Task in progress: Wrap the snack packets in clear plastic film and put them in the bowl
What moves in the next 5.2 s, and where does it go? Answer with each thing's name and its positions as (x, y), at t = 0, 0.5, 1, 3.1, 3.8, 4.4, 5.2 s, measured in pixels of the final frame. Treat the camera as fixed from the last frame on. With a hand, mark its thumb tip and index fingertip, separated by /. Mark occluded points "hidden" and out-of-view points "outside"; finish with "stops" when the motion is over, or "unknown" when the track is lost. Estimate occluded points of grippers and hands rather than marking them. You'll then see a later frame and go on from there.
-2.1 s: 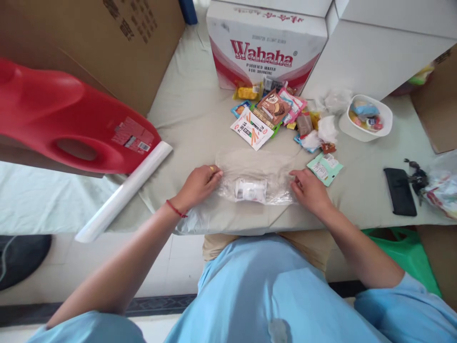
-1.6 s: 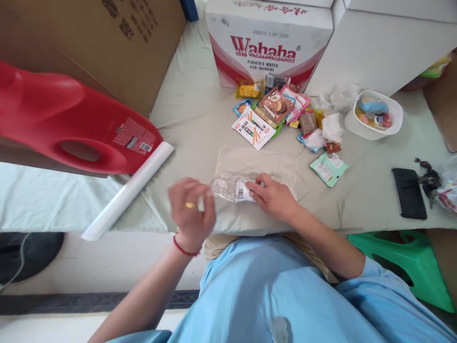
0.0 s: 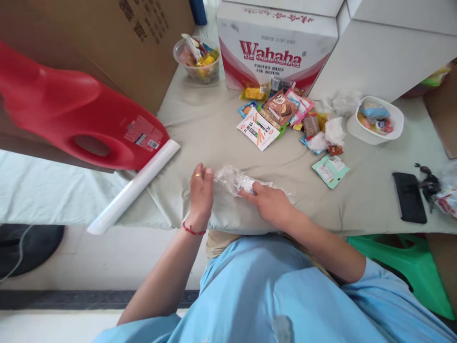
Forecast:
clear plastic film sheet: (246, 184) (261, 186) (259, 188) (371, 118) (383, 119) stops
white, blue and brown snack packet: (247, 185) (252, 189) (253, 187) (373, 118) (383, 120) stops
clear plastic film sheet: (335, 131) (335, 131) (335, 131) (335, 131) (332, 129) (301, 161) (275, 173)
left hand: (216, 174)/(213, 166) (251, 195)/(255, 194) (253, 209)/(265, 193) (222, 189)/(222, 190) (226, 190)/(227, 191) (299, 186)/(288, 174) (270, 184)/(272, 188)
right hand: (255, 200)/(239, 193) (252, 213)/(245, 200) (280, 194)/(280, 188) (385, 107)/(382, 114) (334, 137)/(330, 137) (303, 167)/(303, 168) (279, 182)/(280, 182)

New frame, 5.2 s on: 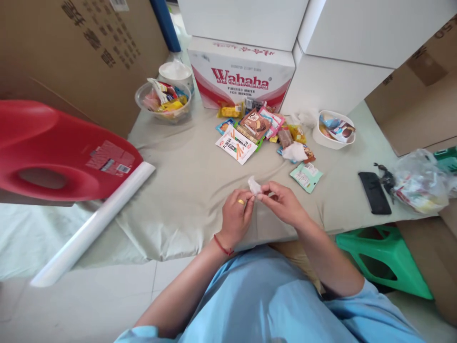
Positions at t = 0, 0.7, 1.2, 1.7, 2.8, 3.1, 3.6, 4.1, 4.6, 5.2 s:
clear plastic film sheet: (255, 186) (262, 196) (261, 192) hidden (236, 186) (240, 182) (268, 179) (241, 190) (274, 210) (259, 203)
left hand: (252, 197)/(255, 200) (232, 204)/(223, 192) (240, 196)/(242, 202) unknown
right hand: (260, 194)/(261, 194) (278, 182)/(280, 185) (274, 188)/(272, 183) (267, 192)/(268, 193) (270, 198)/(269, 186) (258, 200)/(252, 201) (252, 194)/(254, 198) (276, 180)/(274, 186) (274, 193)/(274, 199) (274, 187)/(272, 193)

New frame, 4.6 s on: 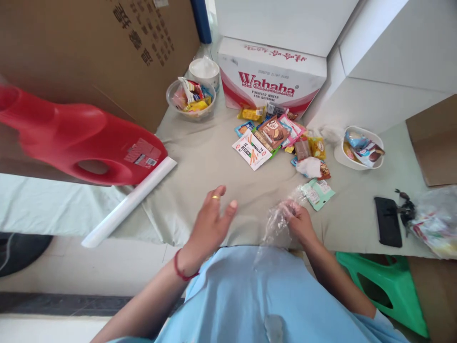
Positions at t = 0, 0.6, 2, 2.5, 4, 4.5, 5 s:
clear plastic film sheet: (277, 219) (267, 211) (254, 191) (257, 195) (246, 201) stops
brown snack packet: (273, 132) (273, 132) (273, 132) (273, 132) (273, 132) (273, 132) (297, 138)
left hand: (236, 204)/(228, 189) (251, 197)/(247, 204) (227, 183)/(225, 181) (239, 192)/(240, 182) (226, 197)/(221, 180) (224, 196)/(222, 181) (232, 199)/(226, 184)
right hand: (280, 206)/(279, 211) (281, 201)/(278, 204) (248, 225)/(234, 221) (234, 230)/(230, 228) unknown

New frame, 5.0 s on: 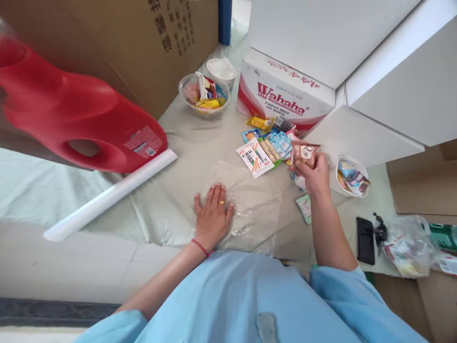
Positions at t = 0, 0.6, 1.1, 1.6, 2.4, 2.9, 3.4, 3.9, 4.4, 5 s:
clear plastic film sheet: (246, 208) (246, 208) (246, 208) (246, 208) (249, 200) (250, 201) (246, 199) (247, 206) (251, 209) (256, 209)
brown snack packet: (304, 154) (279, 201) (247, 208) (248, 208) (248, 208) (248, 203) (250, 205) (247, 205) (247, 206) (252, 205)
left hand: (230, 203)/(226, 187) (229, 210)/(230, 194) (229, 210)/(227, 191) (218, 216)/(224, 197) unknown
right hand: (290, 163)/(296, 154) (277, 207)/(277, 192) (248, 224)/(244, 204) (261, 237)/(252, 224) (279, 205)/(277, 208) (260, 181)/(262, 171) (256, 201)/(251, 200) (243, 225)/(234, 227) (247, 228)/(237, 212) (252, 230)/(240, 222)

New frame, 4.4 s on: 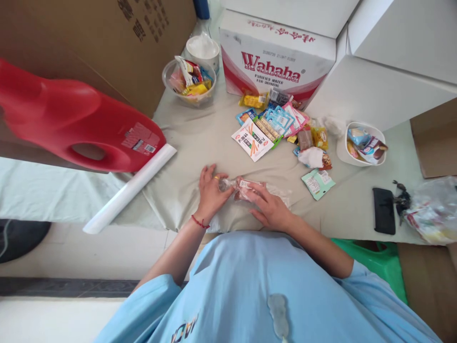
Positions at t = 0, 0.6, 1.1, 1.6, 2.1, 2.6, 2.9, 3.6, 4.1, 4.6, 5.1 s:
clear plastic film sheet: (253, 191) (256, 190) (261, 197) (247, 184) (258, 185) (280, 198) (366, 142) (359, 146) stops
brown snack packet: (251, 190) (253, 188) (255, 190) (248, 184) (258, 186) (279, 199) (365, 142) (359, 146) stops
clear plastic film sheet: (311, 157) (311, 157) (311, 157) (311, 157) (311, 157) (311, 157) (311, 157) (308, 156) (284, 188) (267, 187) (269, 189)
left hand: (233, 187)/(227, 179) (252, 195)/(261, 191) (255, 206)/(263, 191) (246, 211)/(256, 198) (234, 202)/(236, 196) (274, 203)/(271, 195) (259, 200)/(254, 196) (257, 203)/(255, 201) (278, 204)/(273, 197) (253, 192)/(250, 195) (256, 193)/(254, 199)
right hand: (252, 210)/(241, 196) (258, 211)/(245, 205) (276, 207)/(279, 202) (248, 180)/(247, 179) (262, 182)/(257, 175) (292, 189)/(287, 184) (379, 137)/(386, 131) (309, 164)/(312, 161) (288, 194)/(288, 190) (285, 192)/(284, 190) (275, 205)/(277, 187)

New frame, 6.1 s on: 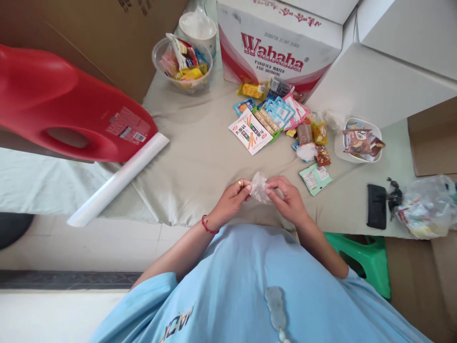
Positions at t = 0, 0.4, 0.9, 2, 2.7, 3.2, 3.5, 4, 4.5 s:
clear plastic film sheet: (259, 188) (263, 193) (253, 186) (267, 192) (264, 198) (265, 194) (268, 192) (269, 196) (272, 200)
left hand: (254, 185)/(253, 194) (242, 185)/(237, 193) (243, 178)/(251, 191) (263, 187)/(264, 183) (236, 196)/(233, 190) (245, 183)/(238, 187) (244, 180)/(240, 184) (239, 192)/(248, 188) (247, 198)/(247, 198)
right hand: (265, 191)/(264, 192) (288, 189)/(288, 192) (273, 194)/(273, 195) (288, 193)/(286, 194) (302, 181)/(303, 182) (292, 177)/(295, 181) (298, 175)/(301, 180) (298, 176)/(302, 180) (303, 176)/(306, 181)

